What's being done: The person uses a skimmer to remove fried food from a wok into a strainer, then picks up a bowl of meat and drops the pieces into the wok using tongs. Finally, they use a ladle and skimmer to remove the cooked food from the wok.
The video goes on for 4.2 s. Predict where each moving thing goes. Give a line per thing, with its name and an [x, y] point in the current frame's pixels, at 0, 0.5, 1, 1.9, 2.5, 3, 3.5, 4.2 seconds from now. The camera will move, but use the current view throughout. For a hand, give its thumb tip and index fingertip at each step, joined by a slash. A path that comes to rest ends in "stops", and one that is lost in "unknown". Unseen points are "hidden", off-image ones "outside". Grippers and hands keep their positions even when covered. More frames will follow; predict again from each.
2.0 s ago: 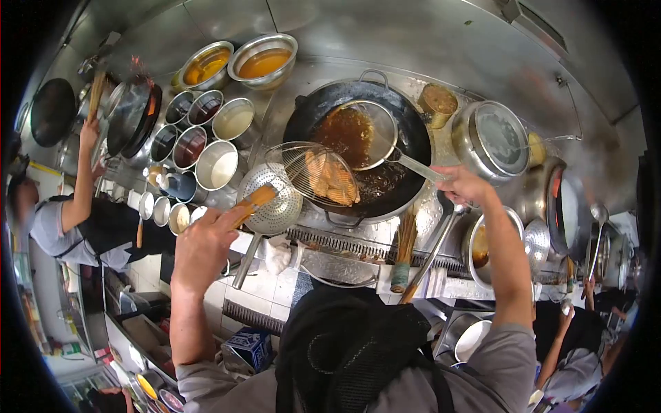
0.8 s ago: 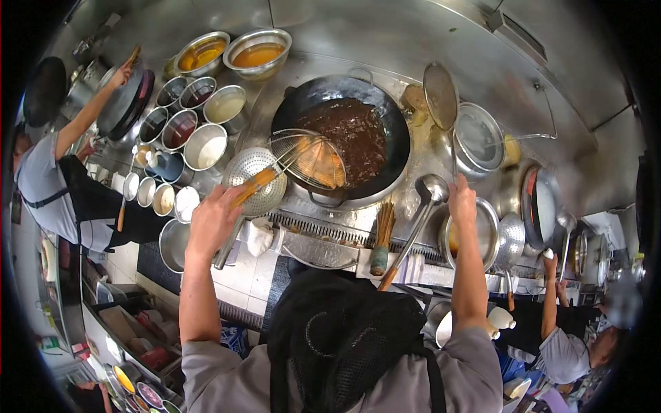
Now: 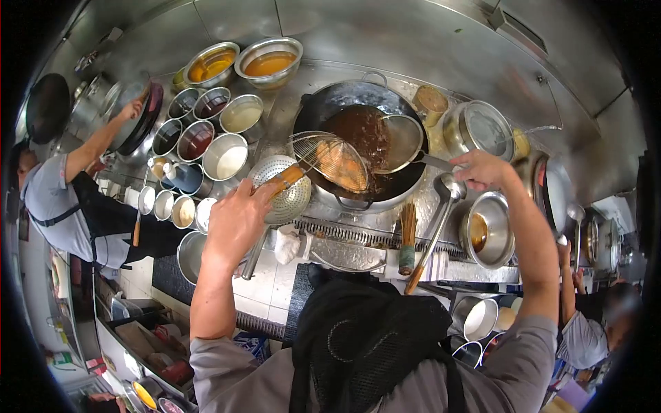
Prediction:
wire skimmer with wooden handle: [323, 163] [311, 169] [338, 144] [342, 161] [367, 117] stops
fine mesh strainer with metal handle: [395, 145] [373, 114] [460, 100] [492, 234] hidden hidden hidden hidden
golden fried food pieces: [341, 165] [334, 168] [343, 165] [368, 113] stops
steel bowl of floured raw meat: hidden hidden hidden hidden outside outside outside [289, 352]
left hand: [265, 205]/[272, 184] [280, 221]/[279, 201] [313, 218]/[308, 204] [310, 248]/[306, 226] [344, 249]/[328, 248] outside outside [320, 357]/[313, 362]
right hand: [458, 174]/[452, 160] [419, 183]/[418, 169] [476, 183]/[482, 167] [463, 289]/[463, 285] [429, 159]/[420, 148] [342, 268]/[327, 270] [327, 251]/[318, 247] [256, 221]/[261, 219]

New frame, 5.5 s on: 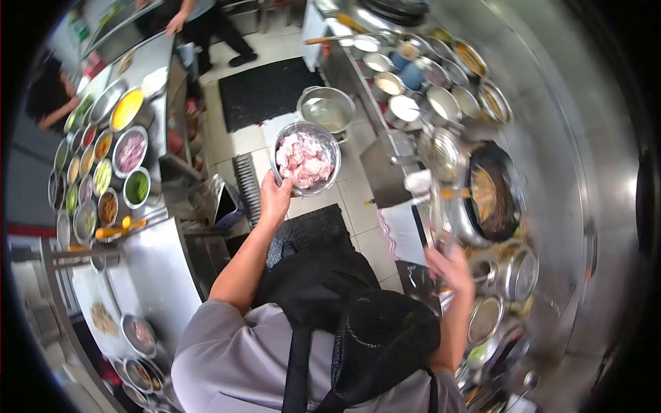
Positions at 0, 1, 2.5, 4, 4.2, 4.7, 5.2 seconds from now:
steel bowl of floured raw meat: [306, 158] [342, 183] [343, 157] [377, 174] [377, 166] [386, 168] [378, 175]
long metal tongs: [437, 217] [386, 289] [445, 295] [468, 258] [473, 251] [415, 257] [468, 244]
left hand: [291, 176]/[291, 170] [325, 188]/[333, 179] [330, 163]/[336, 162] [357, 177]/[364, 172] [359, 171]/[364, 167] [369, 173]/[366, 173] [360, 180]/[366, 175]
right hand: [429, 249]/[430, 227] [356, 357]/[385, 350] [432, 299]/[440, 302] [453, 285]/[476, 283] [450, 291]/[481, 288] [404, 316]/[425, 302] [458, 275]/[478, 272]

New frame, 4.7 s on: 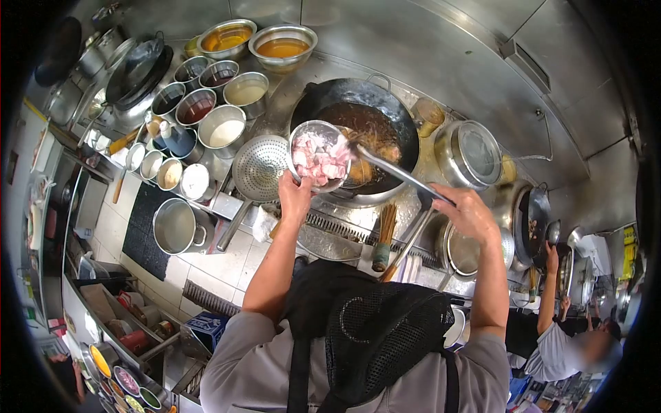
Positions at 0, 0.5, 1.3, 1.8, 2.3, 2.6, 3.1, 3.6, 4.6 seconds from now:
steel bowl of floured raw meat: [319, 156] [320, 164] [312, 151] [319, 152] [305, 168] [289, 169] [299, 160] [301, 156] [279, 158]
long metal tongs: [401, 173] [405, 144] [378, 178] [400, 169] [385, 125] [392, 116] [346, 169] [376, 169] [352, 179]
left hand: [309, 174]/[306, 176] [309, 183]/[308, 176] [304, 169]/[301, 173] [308, 169]/[306, 168] [296, 186]/[293, 180] [281, 189]/[279, 183] [288, 180]/[283, 185] [289, 177]/[287, 175] [272, 182]/[266, 190]
right hand: [437, 202]/[434, 184] [422, 163]/[427, 150] [419, 201]/[414, 178] [435, 200]/[434, 177] [404, 144]/[408, 128] [407, 137]/[414, 119] [382, 187]/[376, 165] [416, 192]/[411, 172] [391, 197]/[388, 167]

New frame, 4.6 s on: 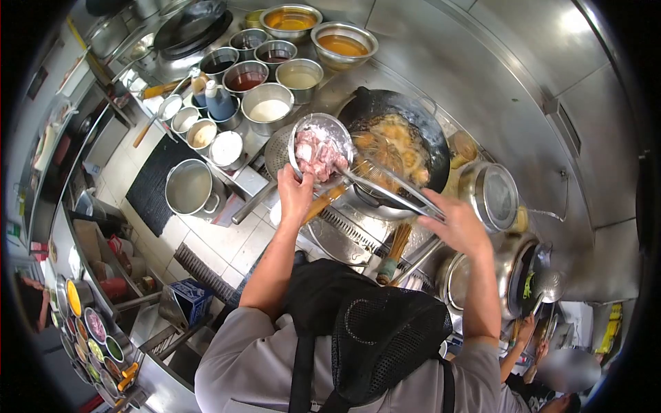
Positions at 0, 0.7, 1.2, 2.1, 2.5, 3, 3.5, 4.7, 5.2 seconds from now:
steel bowl of floured raw meat: [321, 149] [325, 158] [318, 152] [330, 156] [330, 153] [345, 155] [332, 159] [352, 153] [359, 143]
long metal tongs: [393, 188] [419, 154] [429, 138] [442, 169] [447, 159] [404, 185] [449, 180] [423, 191] [442, 173]
left hand: [308, 170]/[300, 176] [315, 174]/[312, 169] [308, 169]/[306, 166] [320, 171]/[318, 165] [320, 167]/[318, 168] [333, 171]/[327, 172] [320, 176]/[318, 168] [337, 169]/[328, 173] [347, 156]/[337, 161]
right hand: [425, 215]/[428, 187] [439, 175]/[441, 161] [448, 169]/[456, 151] [453, 189]/[460, 176] [457, 189]/[467, 175] [430, 219]/[429, 200] [457, 204]/[467, 190] [452, 220]/[451, 202] [470, 213]/[471, 193]

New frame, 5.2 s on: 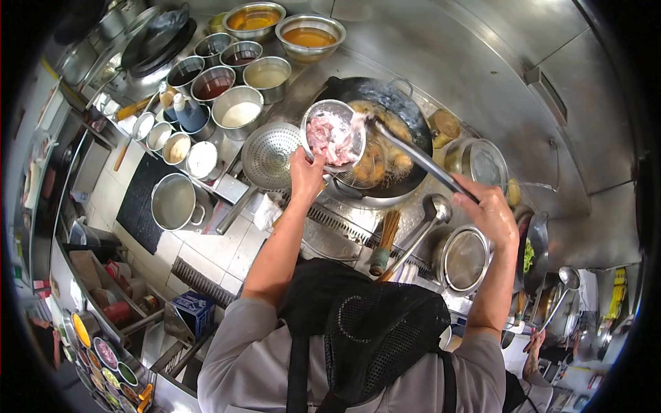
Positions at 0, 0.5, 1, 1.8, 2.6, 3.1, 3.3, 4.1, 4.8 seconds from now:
steel bowl of floured raw meat: [334, 136] [305, 149] [289, 148] [304, 148] [318, 143] [295, 147] [290, 151] [285, 149] [295, 141]
long metal tongs: [421, 159] [422, 121] [424, 122] [430, 190] [378, 199] [406, 150] [381, 128] [385, 119] [355, 180]
left hand: [322, 152]/[313, 158] [297, 166]/[295, 161] [279, 167]/[276, 160] [294, 163]/[292, 157] [304, 161]/[302, 156] [287, 162]/[285, 158] [281, 165]/[281, 163] [278, 165]/[278, 160] [284, 162]/[279, 169]
right hand: [456, 198]/[454, 177] [441, 144]/[444, 129] [442, 159]/[450, 139] [453, 218]/[455, 200] [414, 227]/[416, 202] [430, 181]/[433, 166] [401, 152]/[408, 141] [403, 139]/[408, 125] [394, 202]/[390, 181]

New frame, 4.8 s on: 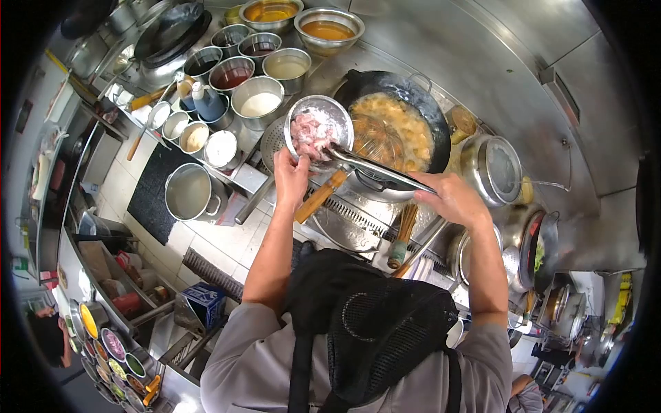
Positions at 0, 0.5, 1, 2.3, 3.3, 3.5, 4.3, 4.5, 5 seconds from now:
steel bowl of floured raw meat: [319, 131] [315, 140] [309, 138] [339, 137] [354, 140] [354, 139] [335, 128] [341, 127] [385, 159]
long metal tongs: [381, 171] [425, 132] [419, 124] [449, 181] [440, 181] [461, 165] [444, 117] [432, 129] [429, 178]
left hand: [308, 151]/[302, 159] [306, 153]/[304, 148] [301, 155]/[298, 148] [327, 152]/[324, 154] [338, 152]/[333, 156] [341, 151]/[339, 153] [321, 145]/[314, 152] [326, 139]/[321, 146] [359, 162]/[353, 161]
right hand: [419, 193]/[415, 173] [452, 163]/[453, 146] [436, 146]/[442, 130] [464, 208]/[471, 195] [466, 215]/[468, 196] [477, 198]/[483, 184] [459, 153]/[470, 137] [452, 168]/[463, 150] [457, 209]/[462, 190]

